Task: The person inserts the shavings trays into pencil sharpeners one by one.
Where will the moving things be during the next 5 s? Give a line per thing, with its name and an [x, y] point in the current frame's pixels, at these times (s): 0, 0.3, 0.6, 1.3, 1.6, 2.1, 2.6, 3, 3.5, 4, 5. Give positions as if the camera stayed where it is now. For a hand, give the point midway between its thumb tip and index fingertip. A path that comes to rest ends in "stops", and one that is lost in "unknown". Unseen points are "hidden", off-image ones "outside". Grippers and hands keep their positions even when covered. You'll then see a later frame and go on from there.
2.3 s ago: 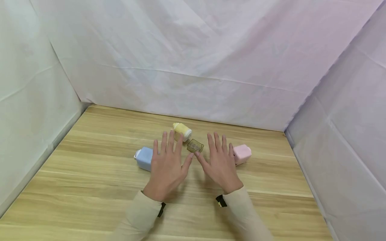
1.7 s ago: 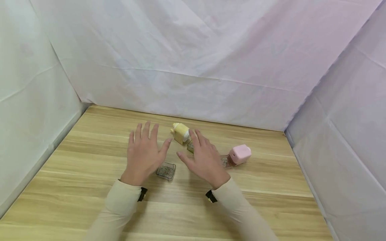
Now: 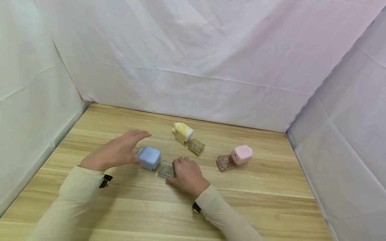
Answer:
clear gray shavings tray: [166, 169] [166, 169] [166, 169] [166, 167] [164, 165] [161, 164] stops
left hand: [145, 149] [146, 156] stops
right hand: [170, 175] [170, 175] [170, 175] [169, 173] [166, 171] [161, 169] [157, 169] [161, 164] [168, 177] [161, 178] [158, 176]

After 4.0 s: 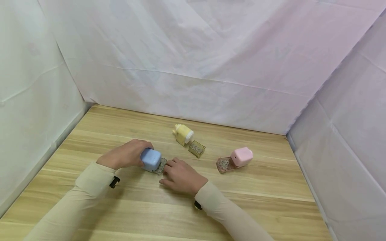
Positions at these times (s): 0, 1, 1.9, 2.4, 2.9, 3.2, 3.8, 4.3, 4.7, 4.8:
left hand: [148, 160] [148, 160] [147, 160] [153, 158] [167, 142] [172, 137] [177, 134] [174, 135] [172, 133] [173, 131]
right hand: [161, 179] [158, 177] [159, 176] [170, 169] [186, 155] [195, 146] [202, 143] [201, 154] stops

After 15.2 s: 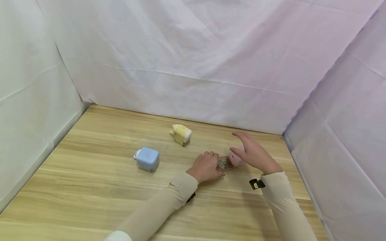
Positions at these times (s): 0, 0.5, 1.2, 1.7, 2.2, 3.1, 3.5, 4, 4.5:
left hand: [221, 167] [220, 168] [220, 168] [220, 168] [223, 167] [229, 165] [228, 162] [220, 164] [222, 171]
right hand: [232, 141] [239, 141] [245, 153] [243, 155] stops

